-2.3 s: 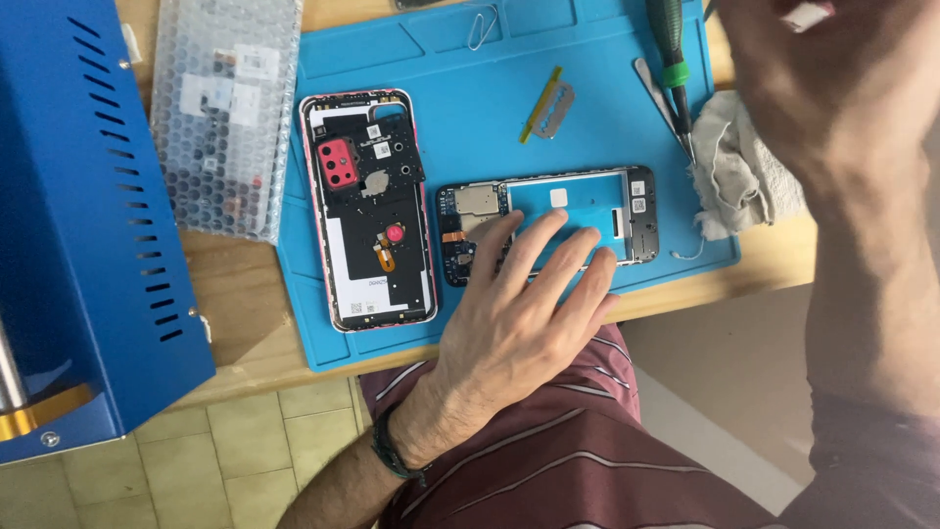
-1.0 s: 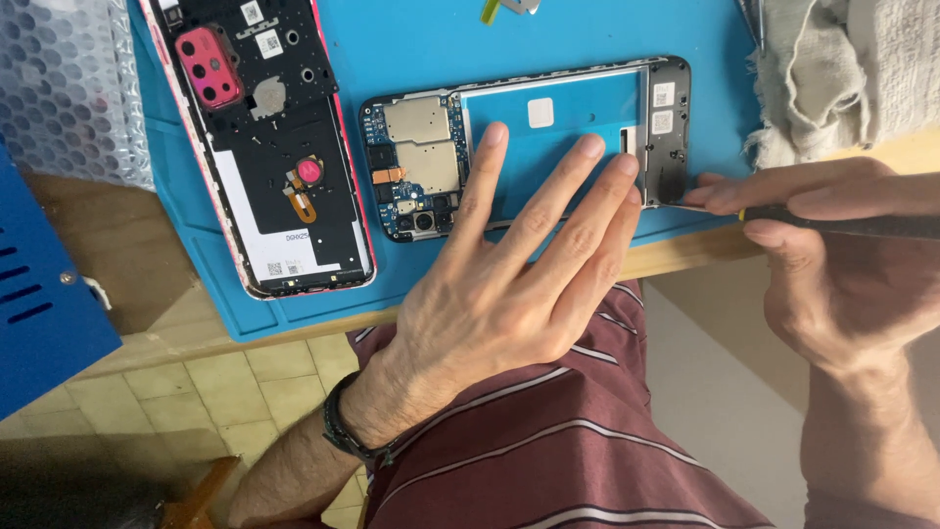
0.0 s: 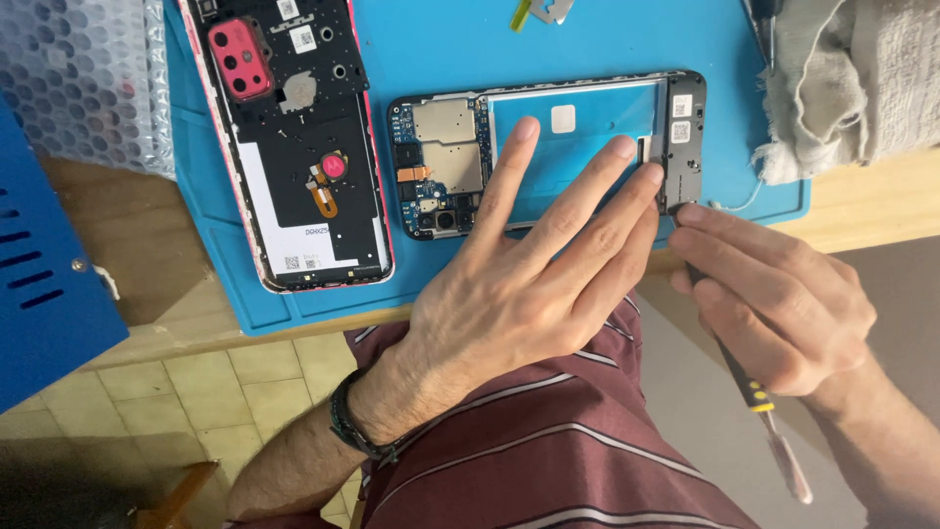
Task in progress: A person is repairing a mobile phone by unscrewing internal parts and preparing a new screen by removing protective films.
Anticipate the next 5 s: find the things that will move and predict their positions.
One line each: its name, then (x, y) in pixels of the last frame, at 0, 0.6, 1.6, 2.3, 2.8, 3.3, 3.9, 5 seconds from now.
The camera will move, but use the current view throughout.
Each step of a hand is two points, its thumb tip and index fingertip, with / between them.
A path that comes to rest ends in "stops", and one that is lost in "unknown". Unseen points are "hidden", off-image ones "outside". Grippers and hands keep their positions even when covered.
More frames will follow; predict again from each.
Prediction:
phone chassis with circuit board: (546, 154) (551, 156) (550, 157) (550, 154) (553, 160) (569, 170) stops
yellow and black pry tool: (730, 353) (887, 265) outside (904, 242) (831, 258) (935, 226) (919, 171) (918, 160)
small black speaker cover: (683, 141) (721, 114) (282, 159) (283, 196) stops
left hand: (637, 232)/(648, 205) (688, 282)/(657, 200) (260, 150)/(257, 119) (676, 213)/(669, 63) (663, 244)/(664, 103) (693, 100)/(721, 98) (711, 96)/(727, 97) (713, 95)/(727, 97)
right hand: (685, 269)/(709, 283) (797, 246)/(851, 191) (920, 146)/(916, 150) (861, 260)/(857, 171) (774, 257)/(825, 239) (888, 252)/(887, 243) (918, 177)/(905, 153) (926, 155)/(898, 137)

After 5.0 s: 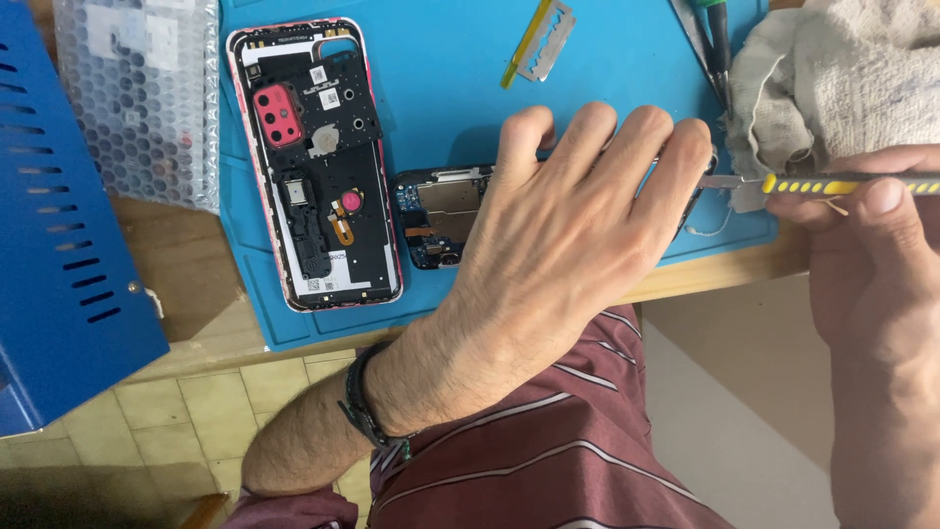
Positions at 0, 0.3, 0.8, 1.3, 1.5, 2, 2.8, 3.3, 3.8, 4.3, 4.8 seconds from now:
phone chassis with circuit board: (549, 203) (549, 201) (543, 192) (538, 188) (538, 188) (539, 191) (545, 200) (568, 208) (628, 202) (541, 83) (451, 85)
yellow and black pry tool: (852, 185) (844, 191) (870, 202) (864, 203) (861, 203) (929, 206) (731, 189) stops
left hand: (662, 136)/(673, 137) (663, 140)/(675, 136) (637, 234)/(667, 160) (639, 261)/(649, 150) (637, 264)/(650, 150) (628, 246)/(677, 116) (663, 169)/(738, 125) (696, 309)/(677, 54) (738, 377)/(565, 2) (575, 175)/outside (507, 113)/outside
right hand: (876, 182)/(853, 165) (884, 190)/(850, 169) (913, 203)/(868, 181) (905, 206)/(860, 190) (905, 204)/(859, 183) (900, 202)/(841, 231) (690, 198)/(687, 119) (672, 315)/(717, 104) (614, 294)/(640, 236) (541, 270)/(583, 117) (611, 238)/(621, 228)

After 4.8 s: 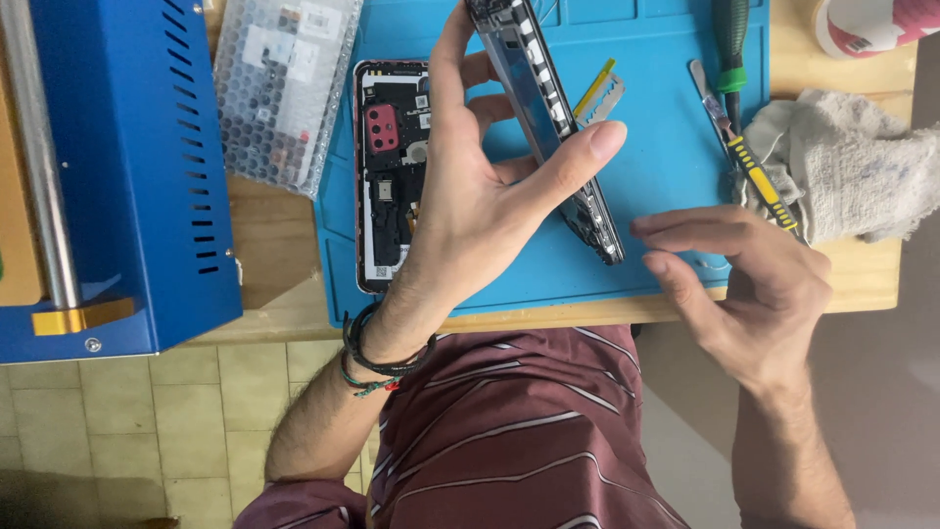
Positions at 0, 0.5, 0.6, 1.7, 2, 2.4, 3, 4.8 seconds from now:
phone chassis with circuit board: (546, 121) (544, 120) (542, 117) (540, 121) (624, 173) (663, 206) (667, 201) (658, 261)
phone display panel with flex cable: hidden (574, 142) (576, 138) (607, 124) hidden hidden hidden (894, 244)
left hand: (608, 137)/(490, 2) (608, 138)/(486, 6) (605, 137)/(483, 5) (612, 173)/outside (671, 256)/(623, 40) (712, 289)/(728, 125) (703, 281)/(706, 125) (685, 340)/(750, 233)
right hand: (648, 250)/(656, 244) (638, 239)/(642, 242) (648, 233)/(647, 237) (680, 221)/(686, 207) (633, 263)/(703, 158) (743, 259)/(804, 147) (751, 297)/(816, 104) (931, 183)/(845, 180)

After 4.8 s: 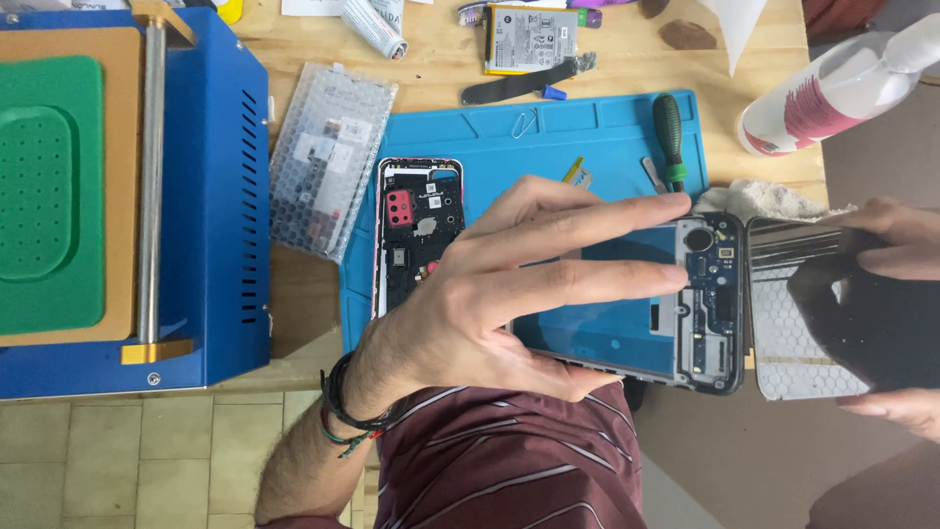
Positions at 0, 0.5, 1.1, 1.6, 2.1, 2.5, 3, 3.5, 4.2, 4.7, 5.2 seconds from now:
phone chassis with circuit board: (609, 301) (528, 164) (550, 257) (552, 257) (554, 256) (565, 250) (577, 253) (577, 246) (580, 220) (578, 284) (576, 283)
phone display panel with flex cable: (852, 309) (878, 286) (802, 269) (805, 283) (802, 291) (763, 254) (757, 254) (762, 254) (777, 256) (794, 269) (786, 280)
left hand: (636, 362)/(665, 279) (562, 243)/(521, 79) (535, 199)/(565, 179) (508, 200)/(545, 187) (533, 229)/(534, 177) (545, 253)/(548, 169) (565, 272)/(566, 177) (576, 256)/(548, 162) (557, 209)/(591, 146) (636, 336)/(661, 306) (615, 305)/(629, 283)
right hand: (870, 255)/(800, 253) outside/(897, 226) (898, 270)/(747, 218) (891, 299)/(749, 259) (850, 296)/(768, 265) (827, 274)/(751, 231) (831, 269)/(749, 221) (833, 266)/(761, 221) (841, 268)/(783, 228) (845, 282)/(800, 226) (839, 283)/(792, 228)

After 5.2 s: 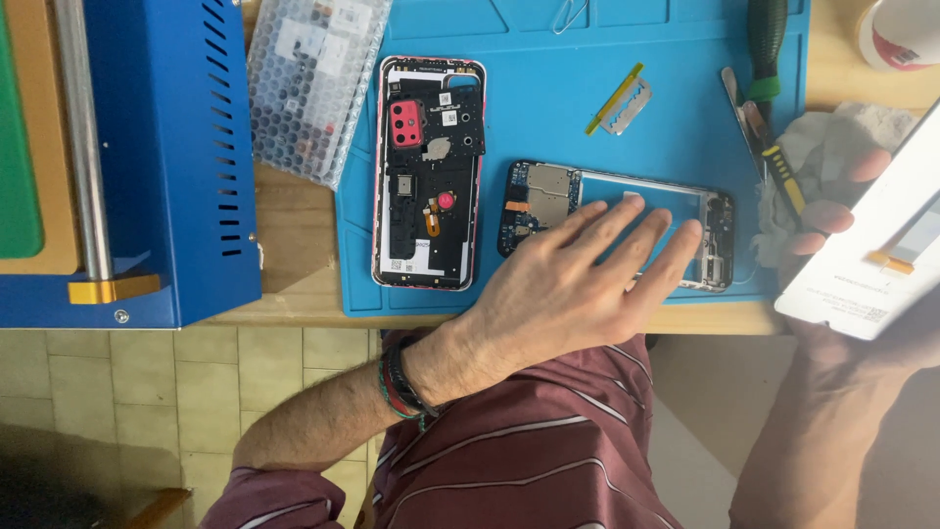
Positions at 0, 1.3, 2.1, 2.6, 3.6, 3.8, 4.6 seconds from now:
phone display panel with flex cable: (884, 235) outside outside (662, 26) (631, 100) (637, 100) (602, 102)
left hand: (665, 256)/(689, 231) outside outside (598, 12)/(557, 70) (587, 13)/(534, 77) (580, 6)/(531, 72) outside/(508, 33)
right hand: outside/(912, 169) outside outside outside (717, 6)/outside (732, 13)/(688, 28) outside

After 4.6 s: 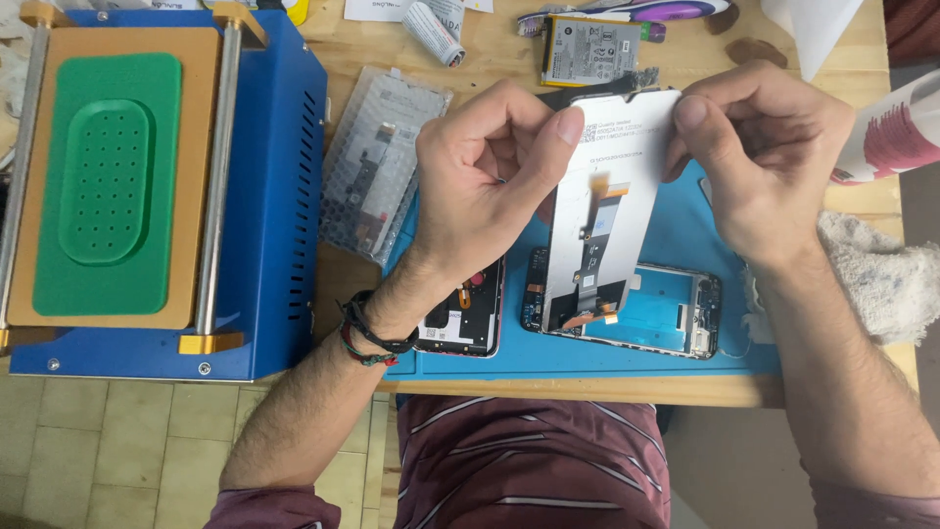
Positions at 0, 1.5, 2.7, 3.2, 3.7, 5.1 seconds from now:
phone display panel with flex cable: (608, 210) (602, 206) (599, 208) (590, 203) (593, 205) (655, 178)
left hand: (577, 121)/(543, 166) (565, 105)/(554, 140) unknown
right hand: (685, 99)/(683, 128) (688, 77)/(695, 71) (734, 162)/(714, 135) (689, 144)/(694, 146) (670, 118)/(669, 128) (707, 89)/(763, 142)

